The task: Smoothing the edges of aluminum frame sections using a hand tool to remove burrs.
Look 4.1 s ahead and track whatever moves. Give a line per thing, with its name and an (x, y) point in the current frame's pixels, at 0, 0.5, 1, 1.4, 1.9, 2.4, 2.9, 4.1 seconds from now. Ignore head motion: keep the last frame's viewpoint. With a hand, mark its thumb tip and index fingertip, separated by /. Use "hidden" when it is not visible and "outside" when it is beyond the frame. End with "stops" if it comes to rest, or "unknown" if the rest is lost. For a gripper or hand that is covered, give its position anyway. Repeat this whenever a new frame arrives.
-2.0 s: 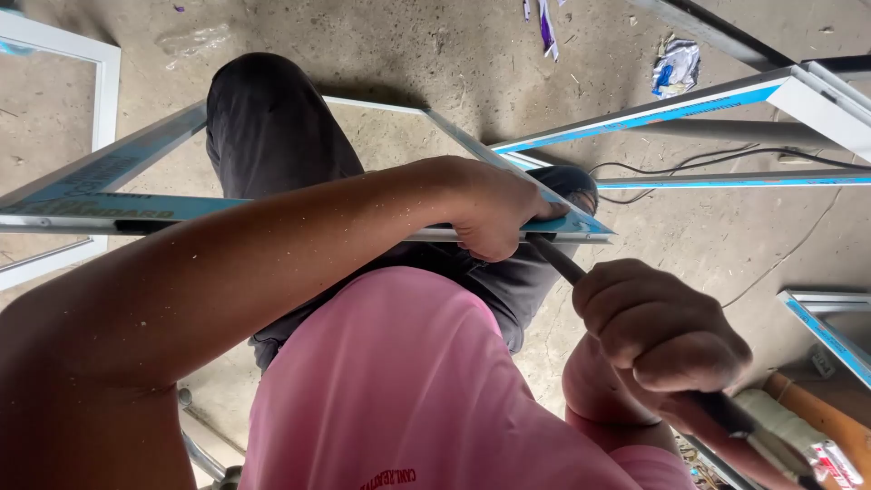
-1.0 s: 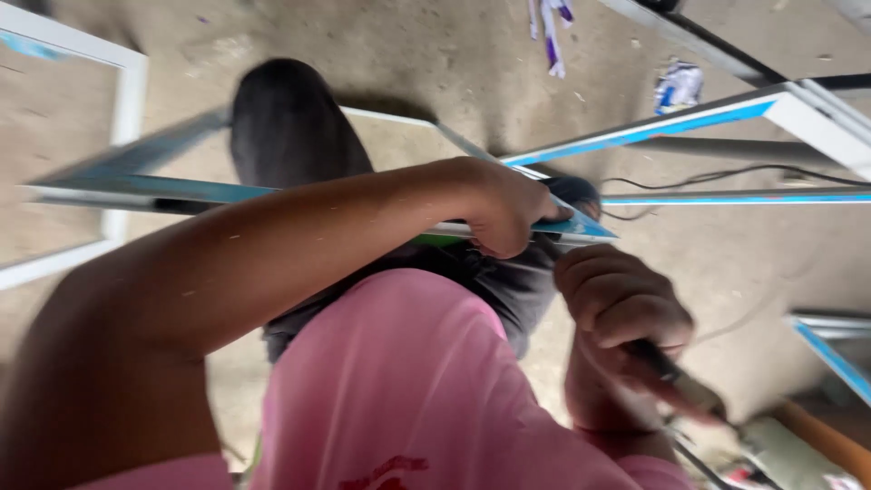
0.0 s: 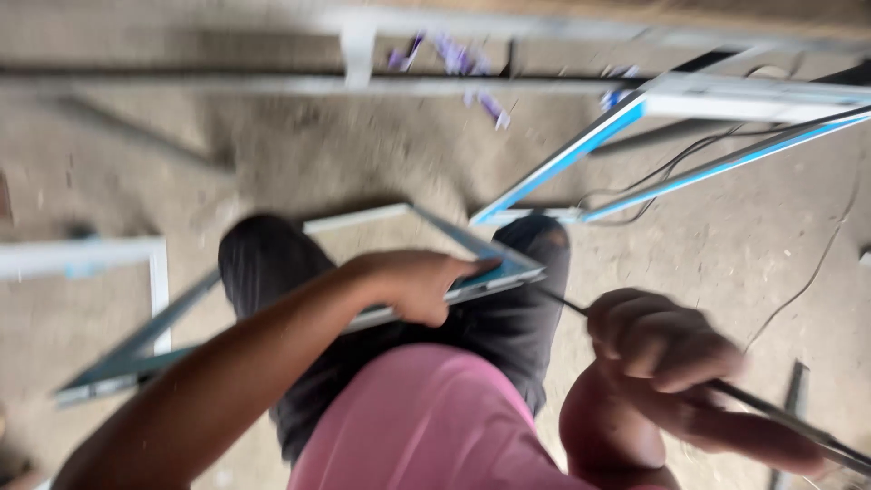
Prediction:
metal hand file: (701, 378) (698, 339) (719, 340) (701, 331) (645, 307) (613, 305) (613, 265) (608, 271)
aluminum window frame with blue film: (320, 313) (296, 241) (301, 250) (311, 260) (313, 277) (305, 269) (294, 260) (298, 261)
left hand: (429, 311)/(502, 261) (349, 245)/(373, 186) (431, 254)/(461, 188) (430, 267)/(490, 239) (438, 286)/(509, 250) (434, 272)/(506, 237) (430, 264)/(491, 225) (438, 265)/(488, 229)
right hand: (806, 462)/(671, 381) (715, 340)/(672, 347) (761, 371)/(708, 338) (776, 379)/(707, 322) (708, 345)/(587, 318) (673, 353)/(575, 310) (683, 301)/(580, 270) (671, 310)/(574, 270)

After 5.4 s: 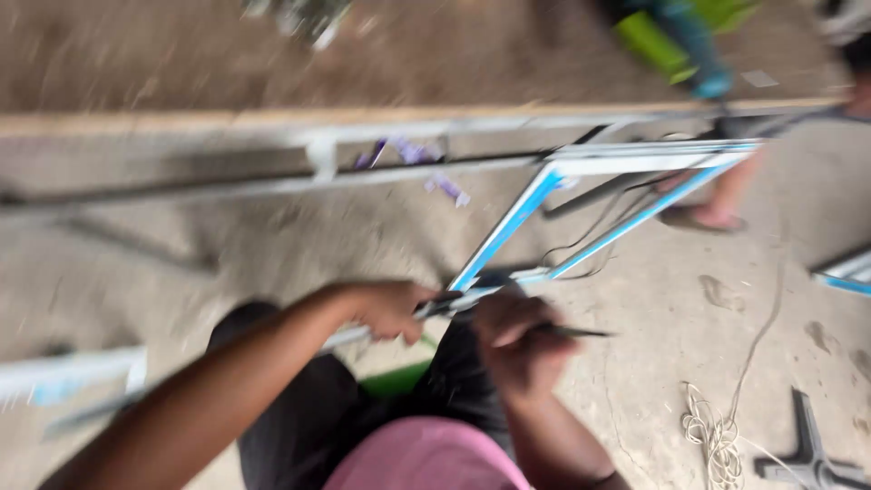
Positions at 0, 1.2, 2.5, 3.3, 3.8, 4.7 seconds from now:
metal hand file: (547, 328) (565, 342) (534, 298) (500, 302) (522, 287) (508, 312)
aluminum window frame with blue film: (293, 351) (281, 359) (268, 363) (261, 351) (281, 349) (279, 354)
left hand: (407, 338)/(447, 308) (409, 345)/(466, 295) (409, 339)/(468, 291) (398, 326)/(452, 283) (405, 333)/(463, 288) (408, 337)/(460, 292)
right hand: (568, 341)/(501, 340) (627, 384)/(541, 360) (572, 307)/(509, 308) (542, 316)/(473, 315) (540, 291)/(522, 295) (559, 332)/(491, 330)

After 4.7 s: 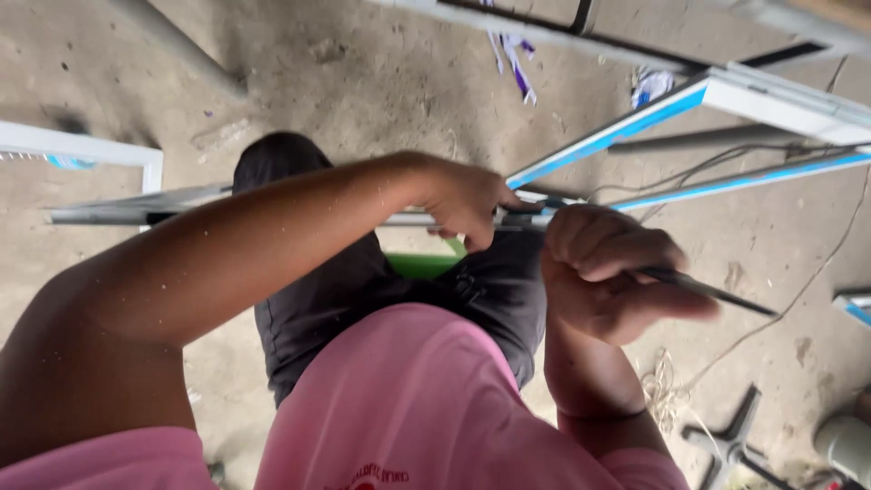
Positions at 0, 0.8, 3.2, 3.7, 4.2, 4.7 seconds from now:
metal hand file: (651, 269) (693, 288) (645, 315) (609, 332) (568, 343) (644, 353)
aluminum window frame with blue film: (316, 212) (316, 220) (327, 257) (315, 258) (299, 251) (312, 265)
left hand: (468, 242)/(534, 208) (467, 249)/(541, 215) (465, 275)/(535, 245) (465, 270)/(539, 238) (462, 274)/(537, 240) (462, 275)/(534, 249)
right hand: (727, 322)/(612, 281) (775, 341)/(640, 295) (715, 358)/(671, 372) (651, 371)/(566, 341) (604, 388)/(539, 347) (640, 391)/(665, 389)

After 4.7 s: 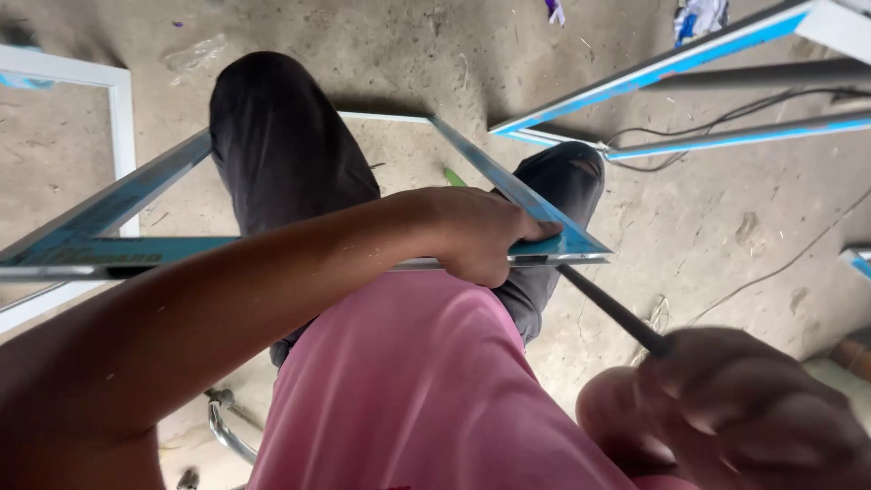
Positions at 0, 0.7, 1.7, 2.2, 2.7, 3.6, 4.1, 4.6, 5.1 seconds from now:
metal hand file: (708, 391) (649, 396) (648, 435) (651, 425) outside outside outside (749, 307) hidden
aluminum window frame with blue film: (306, 238) (311, 236) (303, 241) (300, 239) (376, 205) (361, 144) (307, 165) stops
left hand: (481, 258)/(565, 227) (490, 261)/(565, 225) (479, 272)/(556, 245) (476, 273)/(559, 235) (482, 215)/(551, 173) (530, 171)/(536, 119) (495, 194)/(576, 141) (488, 193)/(570, 127) (498, 210)/(569, 136)
right hand: (698, 436)/(732, 440) (648, 463)/(640, 449) outside/(593, 414) outside/(588, 392) outside/(868, 458) (558, 252)/(533, 268) outside/(823, 358) outside/(676, 303) unknown

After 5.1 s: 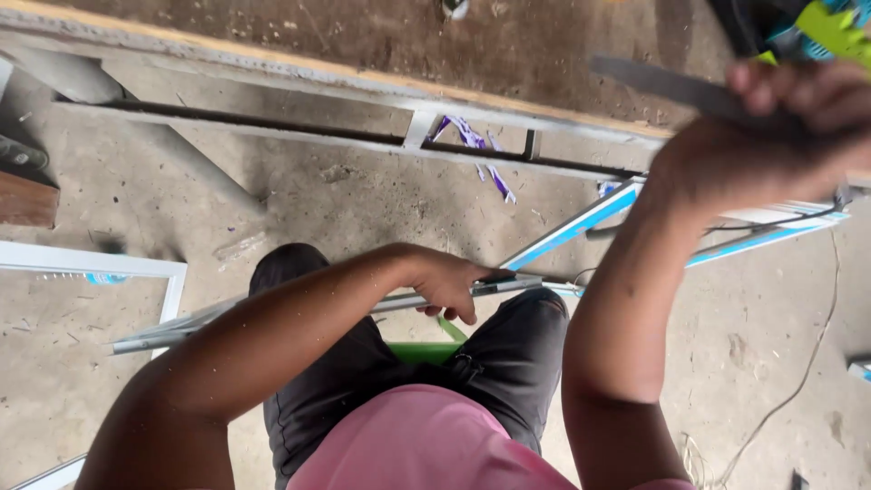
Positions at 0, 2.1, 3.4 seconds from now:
metal hand file: (742, 109) (618, 72) (618, 72)
aluminum window frame with blue film: (340, 309) (345, 289) (365, 289)
left hand: (471, 326)/(513, 275) (481, 309)/(493, 277) (211, 388)/(195, 369)

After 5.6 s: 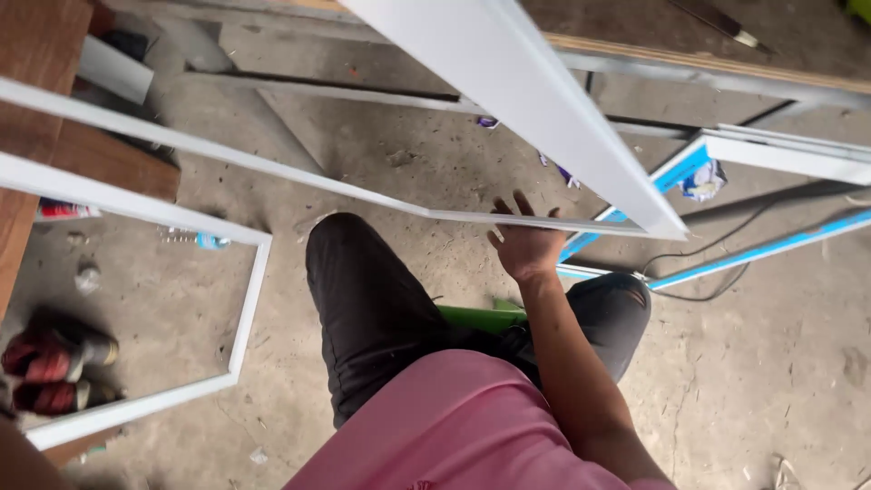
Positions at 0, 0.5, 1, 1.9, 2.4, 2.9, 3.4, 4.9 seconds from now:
metal hand file: (701, 14) (701, 14) (701, 14) (701, 14) (701, 14) (701, 14) (701, 14) outside
aluminum window frame with blue film: (435, 150) (488, 171) (421, 143) (421, 200) (398, 204) (389, 198) (394, 213) (399, 223)
right hand: (560, 207)/(520, 192) (629, 238)/(578, 208) (675, 222)/(704, 195) (428, 204)/(465, 187) (399, 212)/(411, 194) (642, 289)/(675, 299) (605, 291)/(626, 270) (756, 45)/(760, 35)

